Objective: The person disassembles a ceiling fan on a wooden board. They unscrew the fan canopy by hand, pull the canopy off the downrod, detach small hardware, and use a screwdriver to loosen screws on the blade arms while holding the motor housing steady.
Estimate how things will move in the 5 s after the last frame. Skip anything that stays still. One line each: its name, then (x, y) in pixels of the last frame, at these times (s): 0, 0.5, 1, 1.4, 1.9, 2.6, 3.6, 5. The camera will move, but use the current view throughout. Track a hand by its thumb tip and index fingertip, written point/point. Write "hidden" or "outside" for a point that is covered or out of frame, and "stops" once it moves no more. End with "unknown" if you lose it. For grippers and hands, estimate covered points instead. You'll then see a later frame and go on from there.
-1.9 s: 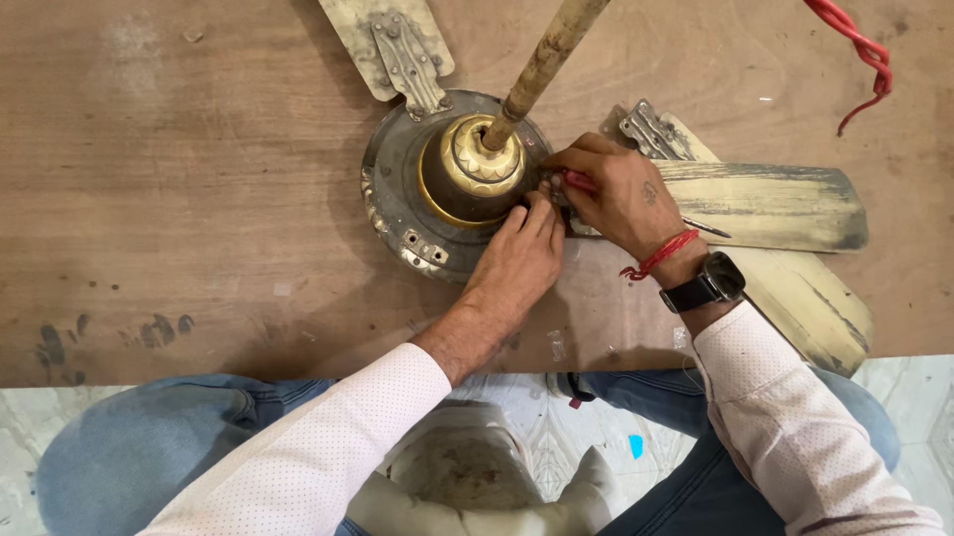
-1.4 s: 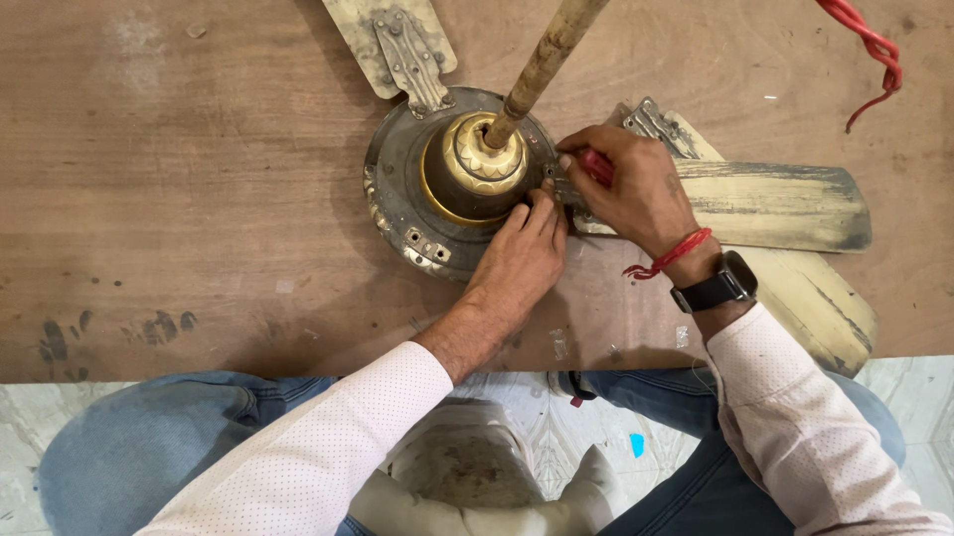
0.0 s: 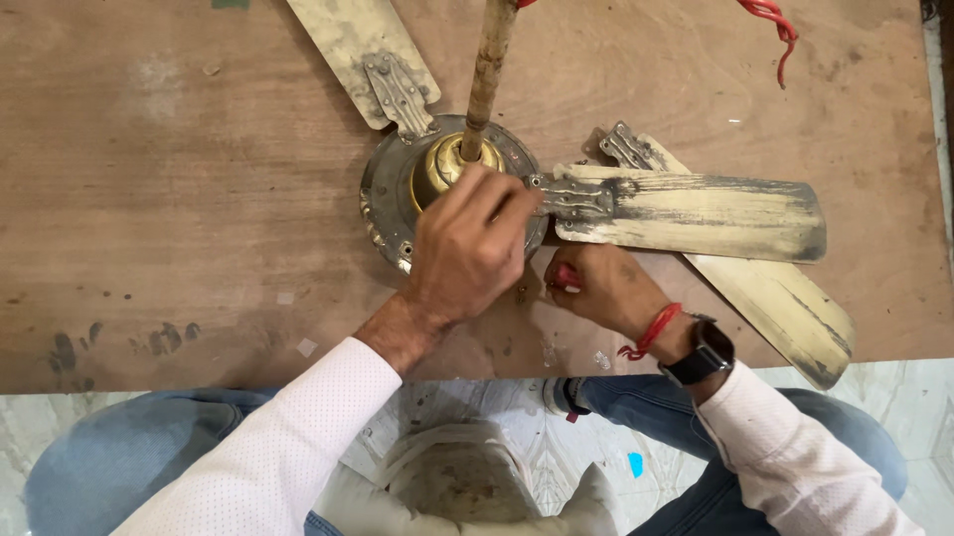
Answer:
ceiling fan motor with downrod: (452, 171) (458, 177) (456, 180) (460, 181) (462, 191) (465, 194) (467, 201) (481, 213)
worn cream fan blade: (686, 213) (686, 213) (686, 213) (688, 227) (689, 233) (731, 216) (757, 226) (757, 226)
red-handled screwdriver: (566, 277) (543, 283) (549, 279) (592, 221) (583, 216) (615, 198) (594, 249) (584, 288)
left hand: (516, 213)/(529, 193) (463, 148)/(448, 112) (467, 149)/(453, 101) (500, 124)/(446, 73) (507, 128)/(488, 94) (509, 132)/(493, 103) (506, 100)/(497, 73) (520, 131)/(517, 93)
right hand: (553, 296)/(566, 284) (538, 299)/(545, 286) (541, 305)/(544, 284) (558, 234)/(568, 193) (559, 232)/(554, 186) (597, 203)/(603, 168) (569, 220)/(576, 197) (606, 34)/outside

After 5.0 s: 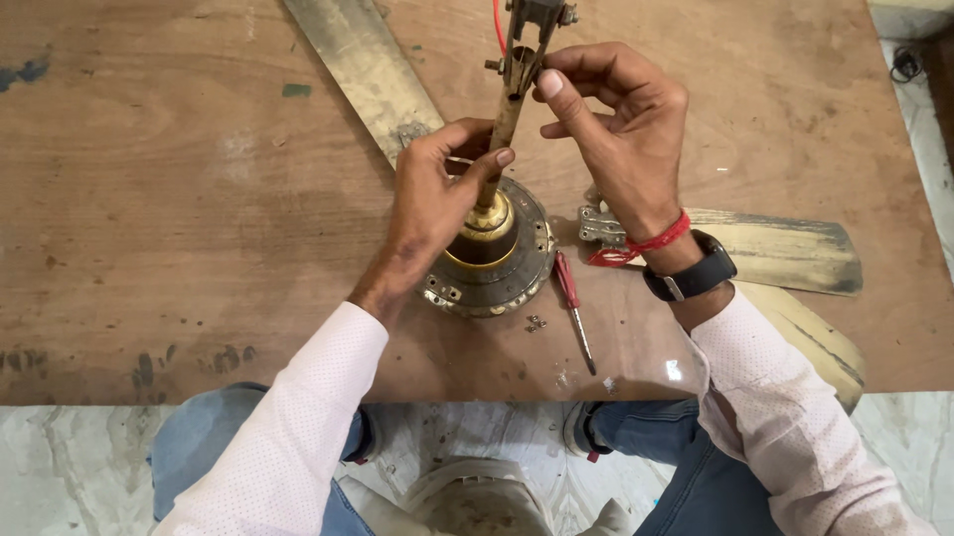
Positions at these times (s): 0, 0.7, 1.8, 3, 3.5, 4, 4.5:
ceiling fan motor with downrod: (483, 229) (486, 216) (482, 209) stops
small metal nut: (543, 71) (558, 96) (553, 111) (556, 102) (552, 100) (555, 94) (560, 88)
left hand: (507, 160)/(504, 133) (514, 100)/(519, 73) (509, 98)/(511, 94) (506, 94)/(511, 75) stops
right hand: (549, 79)/(550, 59) (561, 102)/(566, 88) (551, 119)/(566, 111) (553, 109)/(570, 97) (548, 105)/(569, 86) (551, 100)/(569, 85) (562, 93)/(570, 79)

